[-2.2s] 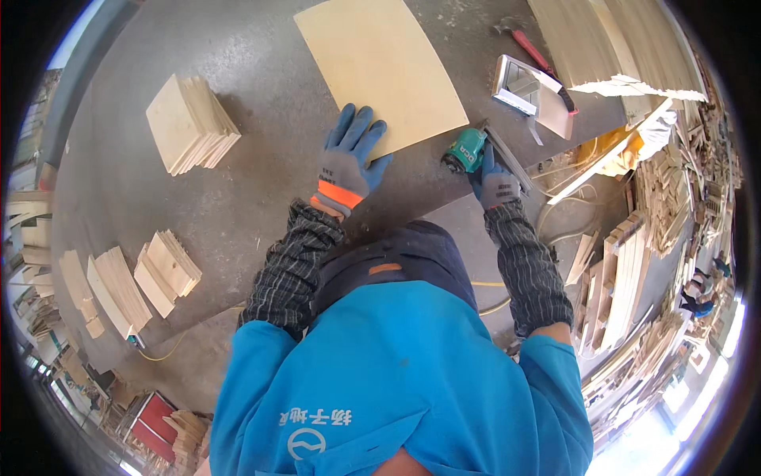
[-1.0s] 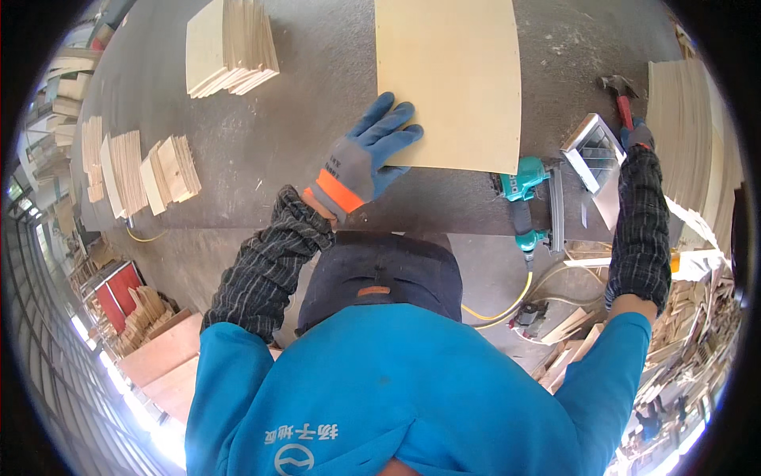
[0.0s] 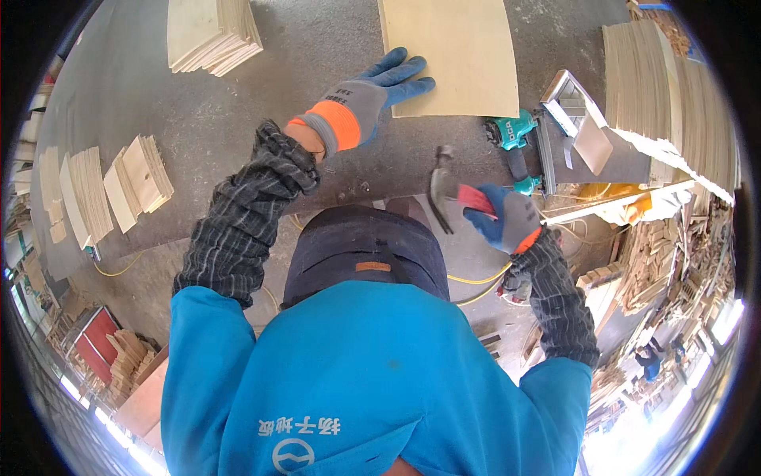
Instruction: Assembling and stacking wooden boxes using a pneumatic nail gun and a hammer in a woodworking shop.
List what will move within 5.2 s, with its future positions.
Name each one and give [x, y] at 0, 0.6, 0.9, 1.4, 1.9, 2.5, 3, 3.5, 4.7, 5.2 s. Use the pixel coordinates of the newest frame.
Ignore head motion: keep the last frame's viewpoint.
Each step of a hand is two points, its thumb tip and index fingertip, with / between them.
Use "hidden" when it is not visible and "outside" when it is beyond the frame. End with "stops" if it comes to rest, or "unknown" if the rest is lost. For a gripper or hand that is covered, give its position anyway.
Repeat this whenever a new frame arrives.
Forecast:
light wooden box: [449, 50] [449, 49] [452, 50] [452, 46] [455, 46] [453, 40] [450, 40] [448, 34] stops
teal pneumatic nail gun: [518, 146] [518, 146] [518, 146] [518, 146] [518, 146] [518, 146] [518, 146] [518, 146] [483, 141] [469, 135]
red-handled claw hammer: [473, 199] [459, 163] [458, 167] [471, 181] [476, 167] [577, 102] [574, 49] [574, 61] stops
left hand: [367, 104]/[431, 82] [373, 101]/[434, 80] [373, 99]/[434, 78] [396, 105]/[435, 73] [409, 101]/[435, 72] [421, 98]/[436, 63] [425, 100]/[435, 59] [420, 96]/[433, 58] [429, 102]/[443, 61] [429, 102]/[445, 62]
right hand: [475, 211]/[483, 189] [466, 182]/[471, 166] [464, 174]/[472, 158] [479, 191]/[486, 173] [485, 176]/[493, 160] [572, 109]/[580, 104] [579, 59]/[584, 52] [568, 111]/[578, 94] [467, 178]/[470, 188] [458, 162]/[462, 176]

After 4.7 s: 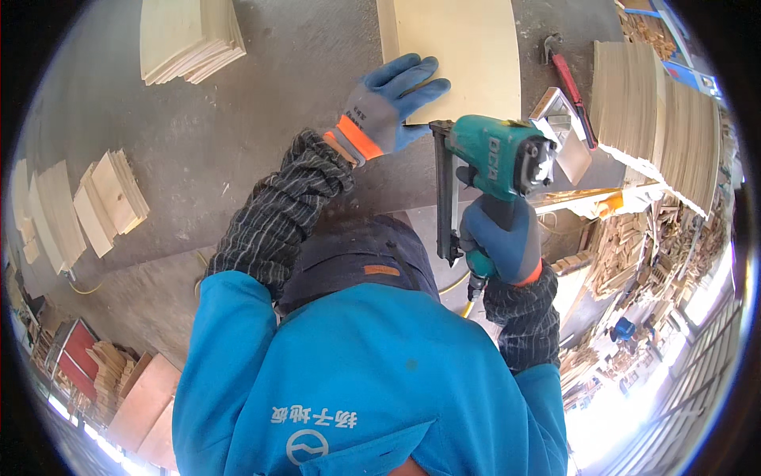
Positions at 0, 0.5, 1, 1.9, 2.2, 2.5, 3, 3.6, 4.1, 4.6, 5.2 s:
light wooden box: [452, 55] [450, 53] [451, 54] [452, 56] [453, 57] [453, 57] [454, 58] [453, 57] [455, 58] [453, 55] [457, 32]
teal pneumatic nail gun: [487, 178] [475, 172] [476, 173] [505, 173] [508, 173] [534, 180] [530, 174] [552, 178] [546, 175] [562, 183] [537, 170]
right hand: [470, 213]/[470, 220] [462, 197]/[463, 208] [462, 198]/[455, 183] [494, 194]/[487, 167] [498, 193]/[489, 169] [525, 195]/[517, 170] [522, 190]/[514, 166] [544, 194]/[537, 167] [538, 187]/[529, 166] [548, 196]/[545, 174] [524, 187]/[537, 173]

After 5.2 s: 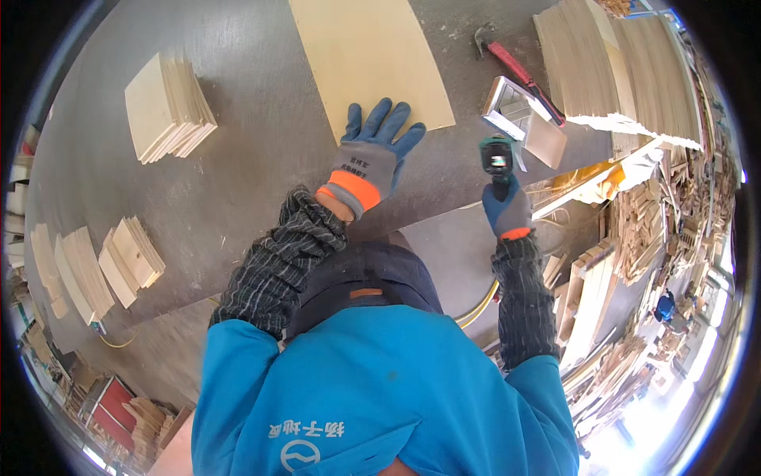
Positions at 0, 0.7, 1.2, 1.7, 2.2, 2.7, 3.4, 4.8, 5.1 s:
teal pneumatic nail gun: [499, 164] [466, 167] stops
red-handled claw hammer: [514, 67] [514, 67] [513, 68] [560, 85] [478, 175] [479, 170] [461, 183] [528, 179] [540, 102]
left hand: [398, 158]/[423, 127] [342, 71]/[299, 54] [350, 71]/[301, 59] [350, 69]/[307, 53] [356, 69]/[312, 54] [361, 69]/[316, 57] [364, 63]/[325, 52] [375, 126]/[339, 106] [377, 132]/[339, 110]
right hand: [491, 185]/[502, 168] [512, 138]/[524, 125] [540, 95]/[539, 80] [548, 135]/[540, 122] [495, 216]/[497, 207] [485, 224]/[489, 221] [458, 234]/[468, 223] [514, 225]/[509, 230] [545, 140]/[549, 138]

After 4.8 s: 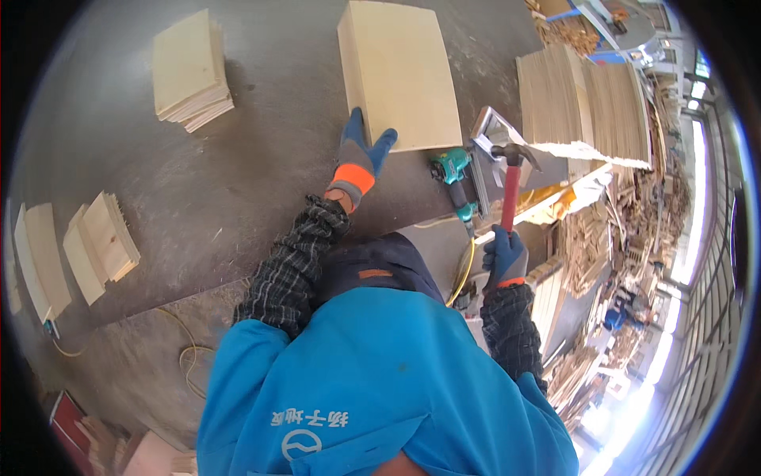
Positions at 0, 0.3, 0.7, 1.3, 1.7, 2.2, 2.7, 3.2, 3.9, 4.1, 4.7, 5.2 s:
light wooden box: [400, 76] [402, 78] [398, 83] [391, 113] [348, 212] [235, 376] [299, 451] outside outside outside outside outside
red-handled claw hammer: [511, 190] [514, 133] [487, 86] [503, 105] hidden hidden hidden hidden hidden hidden hidden hidden
left hand: [395, 133]/[359, 111] [393, 139]/[357, 115] [388, 130]/[352, 115] [365, 160]/[352, 148] [344, 262]/[334, 243] [298, 399]/[271, 391] [316, 454]/[307, 444] [294, 475]/[300, 460] outside/[356, 475] outside outside outside
right hand: [502, 226]/[495, 231] [517, 164]/[520, 163] [496, 104]/[501, 96] [425, 133]/[409, 124] [329, 213]/[320, 197] [261, 335]/[249, 308] [292, 440]/[277, 435] [288, 466]/[275, 464] outside outside outside outside

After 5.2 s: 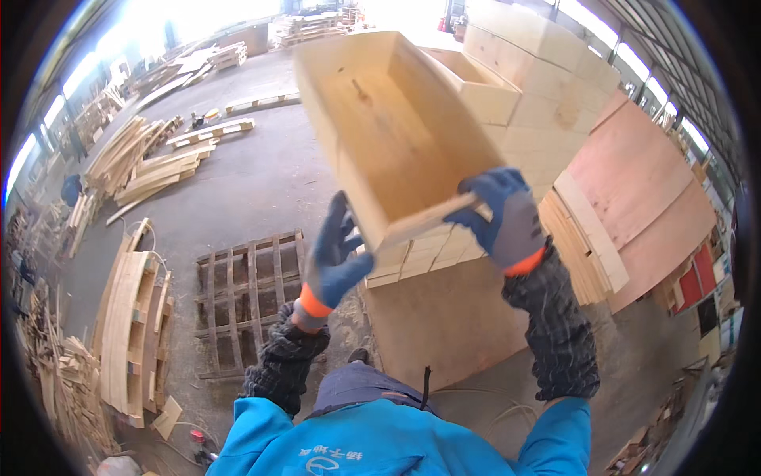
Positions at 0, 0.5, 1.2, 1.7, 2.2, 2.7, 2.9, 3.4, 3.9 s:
light wooden box: [395, 137] [397, 79] [401, 78] [401, 78] [401, 79] [402, 83] [401, 81] [397, 80] [394, 77]
left hand: [374, 254]/[346, 194] [394, 141]/[369, 108] [393, 123]/[376, 98] [391, 121]/[374, 97] [399, 125]/[373, 98] stops
right hand: [453, 216]/[470, 189] [438, 100]/[448, 86] [438, 101]/[446, 89] [433, 100]/[444, 86] [429, 99]/[442, 86] [430, 99]/[445, 85] [433, 94]/[447, 80] unknown

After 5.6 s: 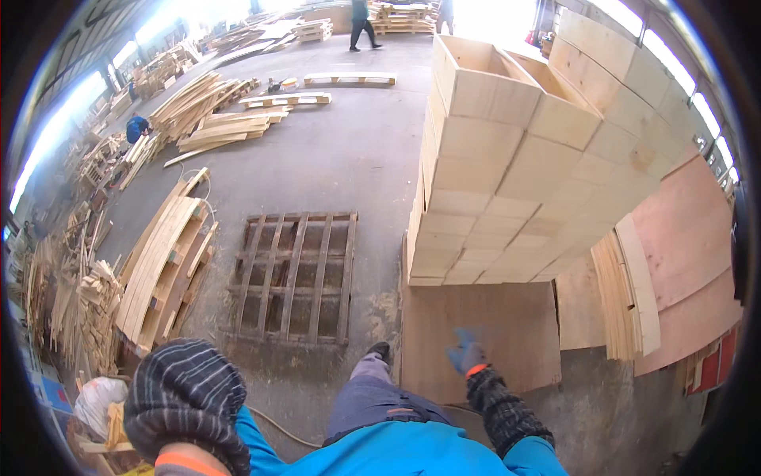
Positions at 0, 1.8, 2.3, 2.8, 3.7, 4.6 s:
right hand: [453, 350]/[462, 333] [404, 470]/[401, 455] outside/[379, 471] outside outside outside

